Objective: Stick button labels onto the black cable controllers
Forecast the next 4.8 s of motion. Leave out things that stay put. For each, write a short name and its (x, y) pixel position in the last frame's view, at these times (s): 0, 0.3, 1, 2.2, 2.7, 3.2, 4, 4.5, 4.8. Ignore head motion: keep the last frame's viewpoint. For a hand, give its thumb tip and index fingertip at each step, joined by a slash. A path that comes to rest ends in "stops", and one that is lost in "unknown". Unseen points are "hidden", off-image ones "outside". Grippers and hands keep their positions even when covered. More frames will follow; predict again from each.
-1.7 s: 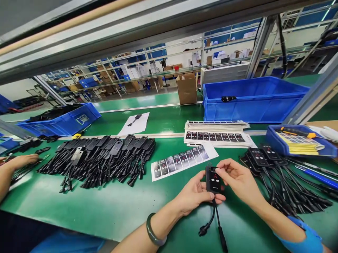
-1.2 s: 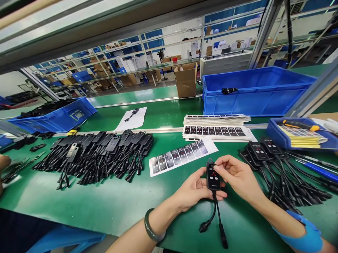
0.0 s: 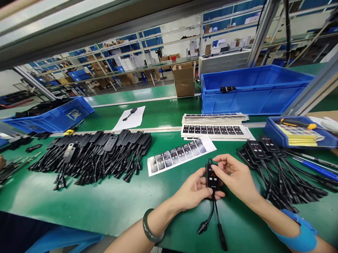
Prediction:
black cable controller: (212, 176) (210, 178) (205, 174) (275, 148) (271, 145) stops
black cable controller: hidden hidden hidden hidden hidden (130, 146) (192, 160) (207, 174) (211, 175)
black button label: (212, 176) (210, 178) (205, 174) hidden hidden hidden hidden hidden hidden
black button label: (200, 146) (200, 146) (200, 146) (200, 146) (199, 151) (207, 159) (218, 164) (216, 171) (212, 175)
left hand: (221, 189)/(217, 172) (204, 169)/(215, 173) (204, 171)/(207, 166) (197, 178)/(200, 164) (197, 179)/(195, 163) (149, 150)/(144, 144) (194, 162)/(198, 163) (217, 191)/(209, 169) (220, 192)/(210, 171)
right hand: (212, 165)/(214, 162) (207, 169)/(205, 160) (207, 176)/(203, 156) (261, 146)/(262, 136) (199, 142)/(198, 144) (218, 155)/(219, 153) (228, 156)/(226, 158) (218, 159)/(219, 161) (213, 165)/(214, 167)

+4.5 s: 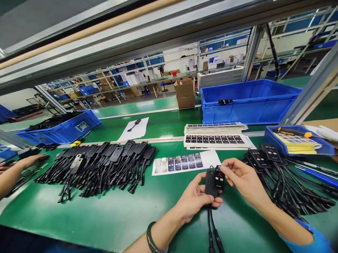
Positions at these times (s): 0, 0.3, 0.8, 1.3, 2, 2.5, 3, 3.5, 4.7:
black cable controller: (211, 183) (215, 184) (216, 185) (217, 186) (209, 182) (209, 183) (230, 167) (241, 170) (241, 170)
black button label: (219, 179) (216, 184) (216, 185) (217, 185) (209, 182) (209, 182) (225, 176) (241, 170) (241, 170)
black button label: (198, 160) (198, 160) (198, 160) (198, 160) (198, 160) (198, 160) (198, 160) (197, 163) (206, 176)
left hand: (222, 198)/(213, 177) (224, 199)/(214, 180) (223, 194)/(215, 179) (224, 194)/(216, 180) (203, 176)/(209, 178) (211, 181)/(210, 180) (203, 183)/(206, 175) (184, 187)/(190, 171) (148, 159)/(143, 155)
right hand: (221, 167)/(222, 169) (216, 173)/(218, 175) (215, 174)/(217, 176) (216, 174)/(218, 176) (206, 198)/(205, 166) (211, 182)/(205, 167) (230, 175)/(224, 158) (199, 156)/(200, 158) (213, 170)/(214, 170)

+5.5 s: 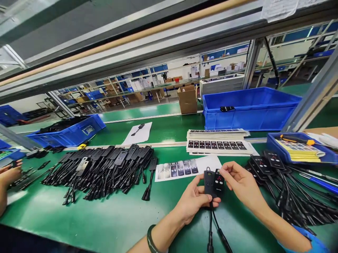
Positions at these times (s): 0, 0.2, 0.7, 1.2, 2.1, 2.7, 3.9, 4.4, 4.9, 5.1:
black cable controller: (210, 184) (214, 185) (215, 186) (216, 187) (209, 185) (212, 181) hidden hidden hidden hidden
black cable controller: (153, 164) (153, 164) (153, 164) (153, 164) (153, 164) (153, 164) (151, 163) (152, 164) (196, 174) (205, 181)
black button label: (219, 182) (216, 186) (216, 187) (217, 187) (209, 184) (211, 179) hidden hidden hidden hidden
black button label: (194, 167) (194, 167) (194, 167) (194, 167) (194, 167) (194, 167) (208, 171) (209, 174) (215, 177) (216, 178)
left hand: (216, 197)/(210, 179) (219, 202)/(213, 181) (223, 198)/(215, 183) (223, 198)/(215, 183) (207, 182)/(210, 179) (205, 180)/(209, 175) (149, 167)/(148, 164) (151, 168)/(147, 163) (203, 180)/(200, 176) (212, 190)/(206, 181)
right hand: (220, 170)/(222, 173) (216, 174)/(218, 176) (215, 177)/(217, 179) (215, 177)/(218, 179) (209, 188)/(205, 169) (213, 184)/(210, 167) (216, 170)/(217, 171) (218, 174)/(219, 176) (221, 169)/(223, 173) (219, 169)/(223, 172)

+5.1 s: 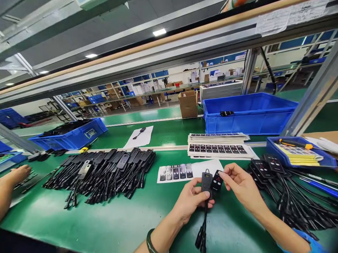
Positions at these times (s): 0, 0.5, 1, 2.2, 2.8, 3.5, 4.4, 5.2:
black cable controller: (206, 185) (213, 188) (214, 190) (214, 190) (215, 192) (209, 190) (257, 175) (257, 175)
black button label: (217, 181) (214, 188) (215, 189) (215, 190) (215, 192) (209, 188) (257, 175) (257, 175)
black button label: (189, 171) (189, 171) (189, 171) (189, 171) (189, 171) (189, 171) (189, 171) (204, 180)
left hand: (214, 193)/(208, 184) (218, 202)/(212, 186) (221, 200)/(214, 188) (222, 200)/(215, 189) (216, 194)/(214, 190) (210, 186)/(208, 187) (179, 184)/(183, 180) (147, 164)/(141, 160)
right hand: (220, 173)/(224, 175) (215, 178)/(218, 179) (214, 179)/(218, 181) (214, 179)/(218, 181) (214, 179)/(216, 174) (211, 186)/(205, 173) (194, 166)/(191, 163) (211, 176)/(210, 171)

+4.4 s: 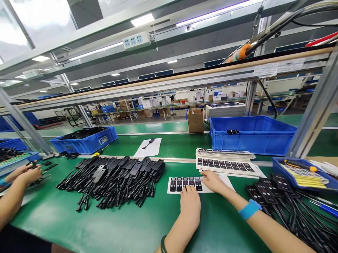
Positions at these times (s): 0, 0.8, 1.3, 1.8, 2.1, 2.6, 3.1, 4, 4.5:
black cable controller: hidden (159, 167) (175, 167) (206, 194) (220, 199) (225, 202) (226, 203) (224, 203) (218, 197)
black button label: (199, 183) (215, 191) (225, 192) (231, 188) (234, 194) (226, 202) (227, 203) (224, 202) (218, 197)
left hand: (191, 194)/(194, 191) (161, 172)/(156, 167) (177, 169)/(173, 163) (205, 178)/(212, 194) (230, 203)/(223, 192) (235, 215)/(227, 194) (235, 212)/(228, 195) (227, 207)/(227, 196) (218, 193)/(221, 189)
right hand: (204, 178)/(201, 176) (223, 186)/(221, 182) (235, 188)/(232, 189) (241, 182)/(238, 182) (236, 182)/(236, 183) (227, 191)/(228, 193) (226, 191)/(227, 193) (224, 192)/(225, 183) (220, 202)/(215, 183)

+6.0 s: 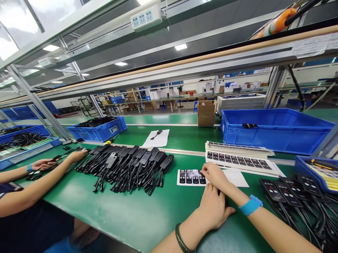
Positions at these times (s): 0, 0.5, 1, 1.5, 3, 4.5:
black cable controller: (167, 162) (166, 162) (189, 165) (228, 189) (238, 199) (231, 198)
black button label: (202, 177) (225, 177) (242, 193) (252, 190) (247, 194) (238, 193)
left hand: (236, 213)/(229, 184) (183, 168)/(180, 160) (194, 170)/(190, 166) (243, 199)/(235, 185) (254, 208)/(245, 194) (238, 192)/(236, 191)
right hand: (204, 170)/(203, 173) (234, 175)/(233, 176) (246, 190)/(246, 192) (251, 182)/(252, 186) (243, 188)/(244, 191) (239, 194)/(230, 180)

